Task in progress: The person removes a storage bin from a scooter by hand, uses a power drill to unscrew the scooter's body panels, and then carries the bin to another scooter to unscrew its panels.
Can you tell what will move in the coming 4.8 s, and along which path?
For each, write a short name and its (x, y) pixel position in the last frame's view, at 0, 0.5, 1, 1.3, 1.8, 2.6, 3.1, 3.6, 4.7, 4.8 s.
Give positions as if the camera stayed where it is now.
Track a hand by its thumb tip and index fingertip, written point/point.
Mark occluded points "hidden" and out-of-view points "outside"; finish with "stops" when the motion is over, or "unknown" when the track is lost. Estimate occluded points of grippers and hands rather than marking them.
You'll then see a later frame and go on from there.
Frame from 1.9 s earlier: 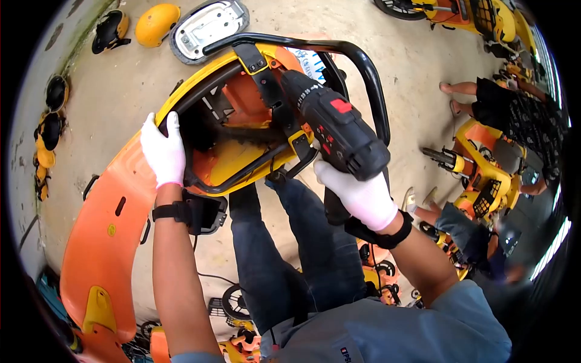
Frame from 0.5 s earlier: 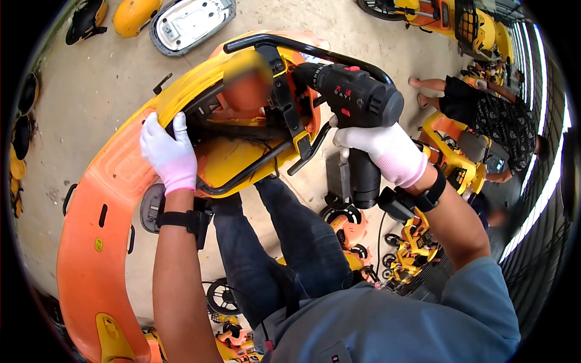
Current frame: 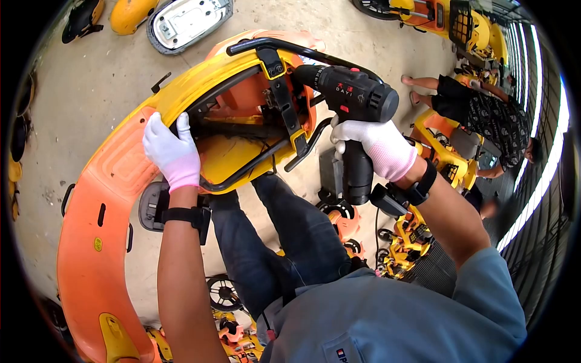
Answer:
black cordless power drill: (354, 96) (358, 103) (361, 109) (372, 123) (387, 151) (383, 178) (381, 210) (375, 223) (423, 145) (432, 125)
left hand: (182, 111)/(156, 109) (181, 112)/(156, 109) (289, 90)/(289, 83) (283, 76)/(294, 80) (286, 62)/(295, 70) (201, 217)/(203, 218) (175, 224)/(179, 222) (329, 155)/(316, 152) (347, 80)/(352, 97) (337, 82)/(343, 98)
right hand: (337, 132)/(335, 127) (340, 136)/(337, 129) (344, 143)/(337, 127) (353, 155)/(346, 137) (371, 181)/(365, 159) (371, 209)/(363, 187) (383, 226)/(381, 218) (370, 234)/(369, 229) (423, 156)/(421, 154) (432, 137)/(430, 134)

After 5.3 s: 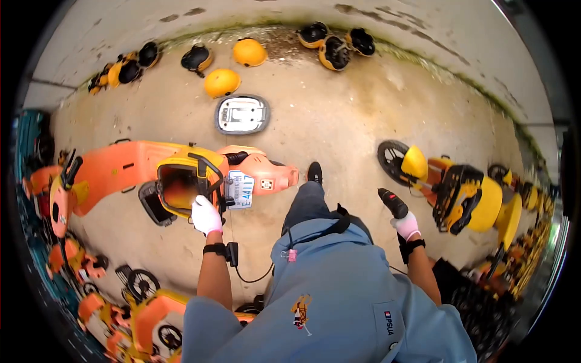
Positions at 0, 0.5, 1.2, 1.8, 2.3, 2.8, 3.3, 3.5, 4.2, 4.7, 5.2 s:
black cordless power drill: (394, 203) (366, 93) (236, 58) (234, 115) (235, 131) stops
left hand: (197, 194)/(202, 198) (193, 199)/(198, 205) (191, 212)/(196, 216) (195, 208)/(196, 212) (194, 211)/(193, 218) (199, 240)/(187, 239) (194, 208)/(192, 215) (194, 206)/(194, 214) (194, 199)/(195, 208) (193, 201)/(193, 210) (192, 209)/(194, 216)
right hand: (392, 217)/(393, 211) (375, 103)/(373, 99) (247, 57)/(243, 59) (245, 114)/(239, 117) (245, 130)/(240, 133) (246, 133)/(241, 133) (248, 134)/(242, 135) (249, 134)/(241, 135) (247, 134)/(243, 137) stops

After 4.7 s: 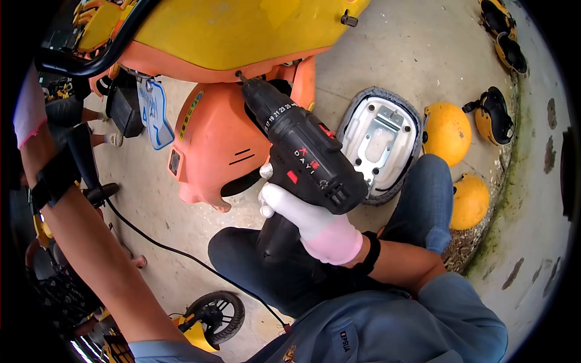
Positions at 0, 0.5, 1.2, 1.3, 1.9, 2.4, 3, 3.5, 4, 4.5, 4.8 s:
black cordless power drill: (310, 154) (314, 151) (320, 146) (321, 148) (341, 174) (436, 181) (482, 128) hidden hidden hidden hidden
right hand: (267, 190)/(267, 172) (275, 194)/(277, 177) (291, 190)/(289, 167) (293, 191)/(288, 167) (325, 221)/(313, 192) (420, 224)/(411, 198) (466, 155)/(458, 131) unknown

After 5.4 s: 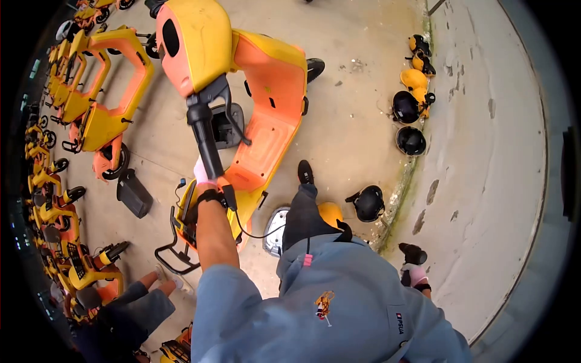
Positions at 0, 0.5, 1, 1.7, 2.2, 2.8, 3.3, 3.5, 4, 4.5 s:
black cordless power drill: (413, 255) (419, 191) (416, 144) (418, 90) (394, 78) (351, 81) (336, 108) (330, 114) (325, 116) (323, 118)
yellow and orange scooter handlebar: (192, 44) (192, 44) (192, 44) (182, 55) (183, 72) (155, 112) hidden hidden hidden hidden
left hand: (212, 153)/(213, 154) (225, 187)/(230, 183) (224, 195)/(222, 191) (188, 145)/(204, 154) (187, 150)/(203, 162) (172, 172)/(169, 183) (138, 271)/(128, 268) (154, 286)/(141, 284) (169, 295)/(154, 295) (177, 300)/(161, 302)
right hand: (402, 265)/(404, 263) (412, 205)/(413, 201) (414, 158)/(415, 159) (423, 102)/(423, 102) (403, 92)/(397, 89) (353, 94)/(348, 91) (337, 118)/(333, 113) (333, 122)/(330, 119) (330, 123)/(328, 120) (328, 124)/(325, 121)

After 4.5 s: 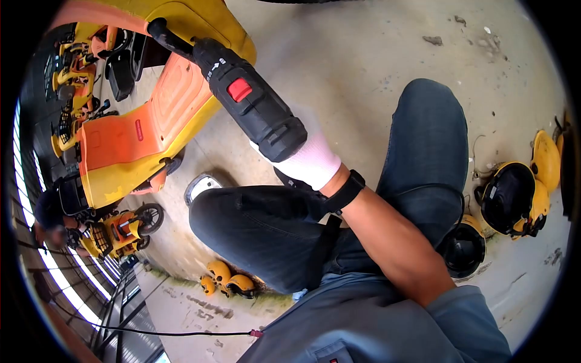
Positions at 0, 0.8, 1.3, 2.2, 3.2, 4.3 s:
black cordless power drill: (250, 102) (255, 108) (267, 98) (266, 106) (256, 104) (280, 116)
right hand: (247, 132)/(254, 112) (285, 89)/(288, 78) (294, 100)/(283, 67) (281, 127)/(277, 86) (256, 125)/(248, 97) (287, 144)/(291, 122)

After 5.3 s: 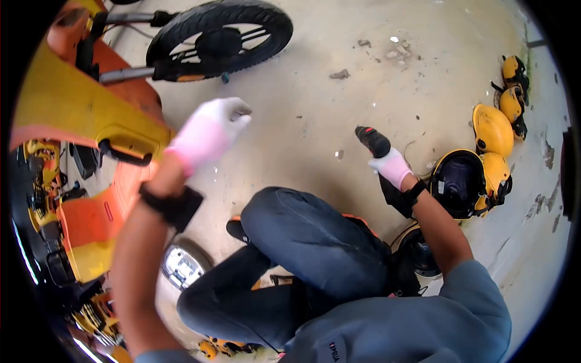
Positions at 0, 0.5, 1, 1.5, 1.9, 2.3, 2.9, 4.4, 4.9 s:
black cordless power drill: (374, 142) (373, 141) (374, 134) (369, 130) (373, 127) (369, 123) (368, 120) (369, 125) (362, 126)
left hand: (245, 118)/(244, 111) (302, 119)/(300, 114) (266, 141)/(269, 136) (75, 183)/(81, 182) (57, 171)/(59, 170) unknown
right hand: (371, 158)/(374, 160) (371, 155)/(371, 151) (373, 151)/(371, 145) (372, 148)/(374, 147) (373, 145)/(376, 144) (372, 141)/(375, 140) (371, 139)/(373, 138) (369, 143)/(373, 141) (366, 144)/(373, 140)

